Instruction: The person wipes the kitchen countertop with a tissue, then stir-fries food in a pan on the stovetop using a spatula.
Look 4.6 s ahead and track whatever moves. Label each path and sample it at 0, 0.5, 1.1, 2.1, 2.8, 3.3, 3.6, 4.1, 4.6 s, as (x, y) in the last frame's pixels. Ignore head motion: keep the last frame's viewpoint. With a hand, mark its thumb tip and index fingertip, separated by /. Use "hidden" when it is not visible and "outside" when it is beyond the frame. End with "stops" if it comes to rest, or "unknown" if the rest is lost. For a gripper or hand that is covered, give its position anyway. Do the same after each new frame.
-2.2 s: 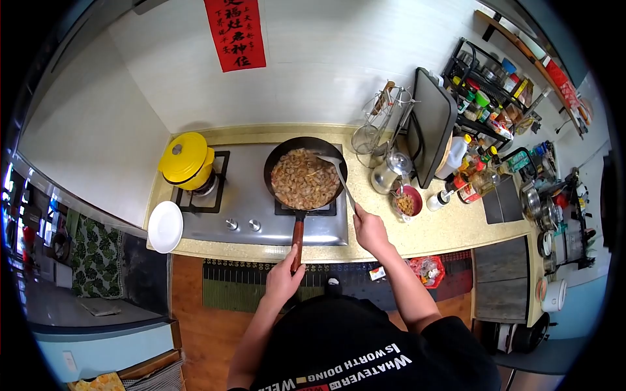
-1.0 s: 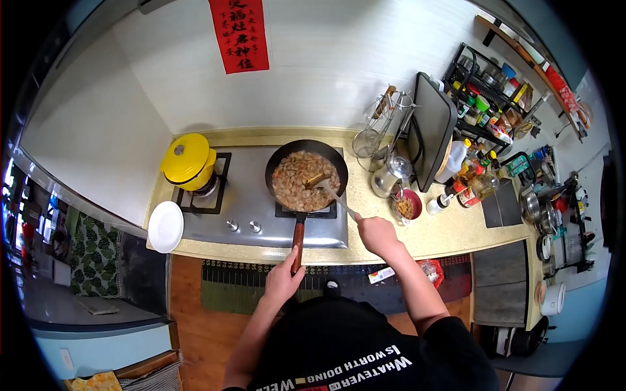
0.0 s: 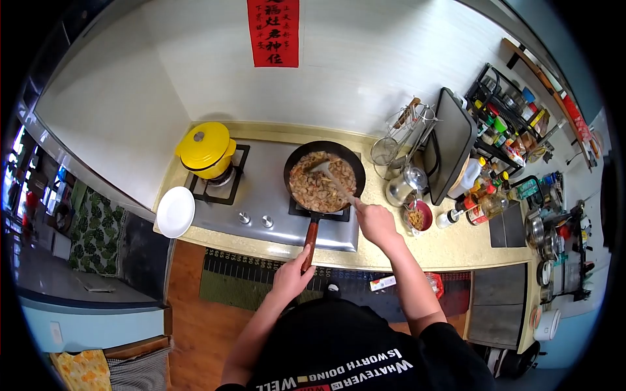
metal spatula: (340, 187) (331, 183) (341, 190) (348, 208) (359, 183) (353, 183) (356, 167) (339, 183) (341, 158)
right hand: (360, 212)/(357, 205) (353, 209)/(349, 199) (358, 216)/(357, 209) (377, 227)/(368, 217) (388, 203)/(384, 203) (380, 180)/(387, 181) (390, 147)/(391, 148) (351, 165)/(358, 160) (371, 144)/(372, 143)

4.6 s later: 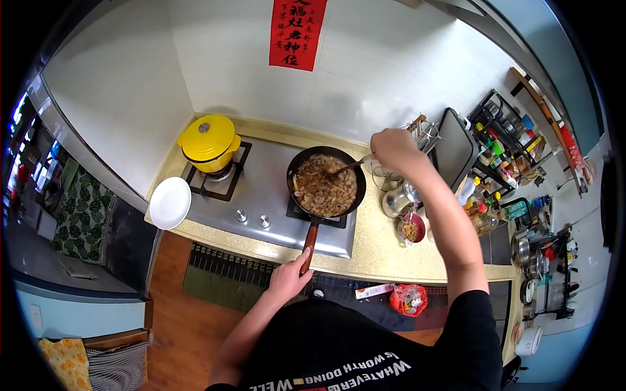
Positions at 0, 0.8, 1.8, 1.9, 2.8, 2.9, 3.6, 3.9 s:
metal spatula: (351, 165) (358, 170) (354, 196) (352, 191) (351, 205) (363, 206) (348, 203) (360, 184)
right hand: (381, 155)/(382, 154) (379, 156)/(380, 152) (364, 210)/(371, 210) (366, 211)/(369, 209) (381, 224)/(376, 214) (391, 228)/(385, 217) (369, 219)/(370, 216) (386, 190)/(385, 190)

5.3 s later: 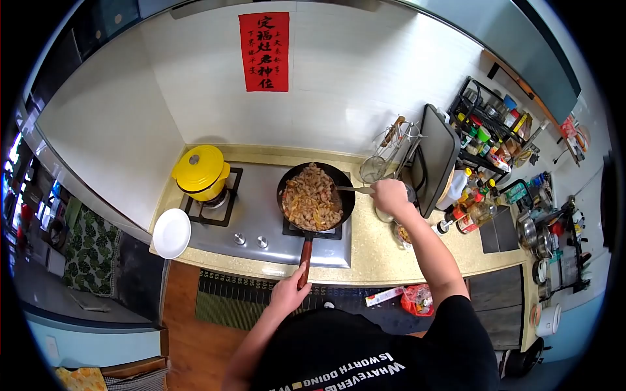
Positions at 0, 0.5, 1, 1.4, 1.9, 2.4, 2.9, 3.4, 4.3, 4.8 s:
metal spatula: (354, 189) (359, 174) (329, 157) (317, 202) (329, 209) (303, 215) (321, 176) (319, 186) (313, 183) (317, 186)
right hand: (374, 196)/(376, 193) (386, 172)/(387, 173) (349, 139)/(351, 135) (326, 197)/(328, 196) (355, 231)/(358, 224) (324, 216)/(330, 216) (346, 169)/(349, 171) (349, 193)/(349, 192) (340, 179)/(339, 176) (343, 183)/(341, 179)

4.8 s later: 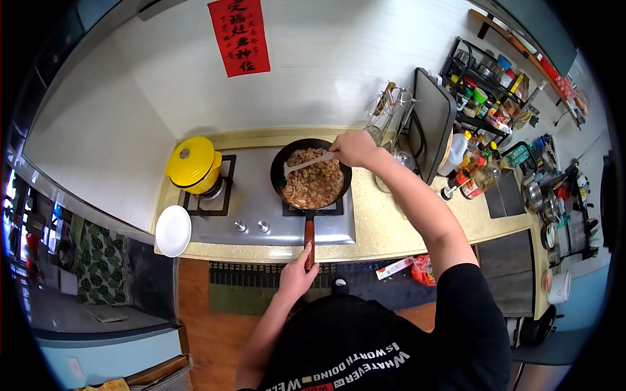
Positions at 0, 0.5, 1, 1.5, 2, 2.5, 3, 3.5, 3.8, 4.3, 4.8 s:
metal spatula: (310, 162) (339, 166) (342, 166) (342, 161) (339, 156) (327, 177) (355, 179) (341, 186) (334, 192) (346, 200) (352, 184)
right hand: (337, 156)/(335, 152) (368, 145)/(369, 148) (349, 149)/(355, 145) (357, 140)/(357, 137) (357, 164)/(365, 166) (346, 197)/(348, 196) (370, 206)/(369, 206) (363, 207)/(361, 201) (357, 212)/(354, 209) (372, 215)/(366, 210) (373, 197)/(371, 194)

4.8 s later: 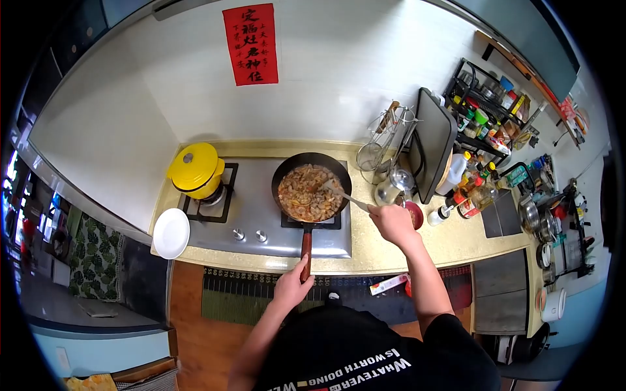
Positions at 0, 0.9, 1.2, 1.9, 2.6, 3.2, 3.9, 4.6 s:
metal spatula: (351, 199) (334, 203) (342, 207) (356, 212) (356, 193) (334, 186) (321, 199) (331, 211)
right hand: (372, 213)/(370, 210) (356, 225)/(354, 220) (363, 224)/(364, 225) (376, 226)/(380, 232) (373, 214)/(373, 211) (348, 206)/(347, 202) (344, 216)/(339, 207) (354, 229)/(352, 226)

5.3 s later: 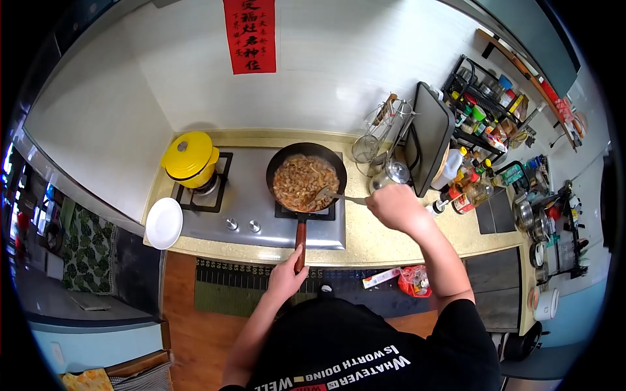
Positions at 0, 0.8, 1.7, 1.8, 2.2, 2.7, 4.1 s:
metal spatula: (346, 197) (348, 179) (322, 185) (317, 183) (318, 185) (337, 174) (337, 190)
right hand: (376, 203)/(381, 208) (382, 171)/(382, 176) (357, 186)/(358, 189) (354, 186)/(355, 187) (351, 181)/(353, 181) (355, 159)/(359, 158) (357, 204)/(357, 209)

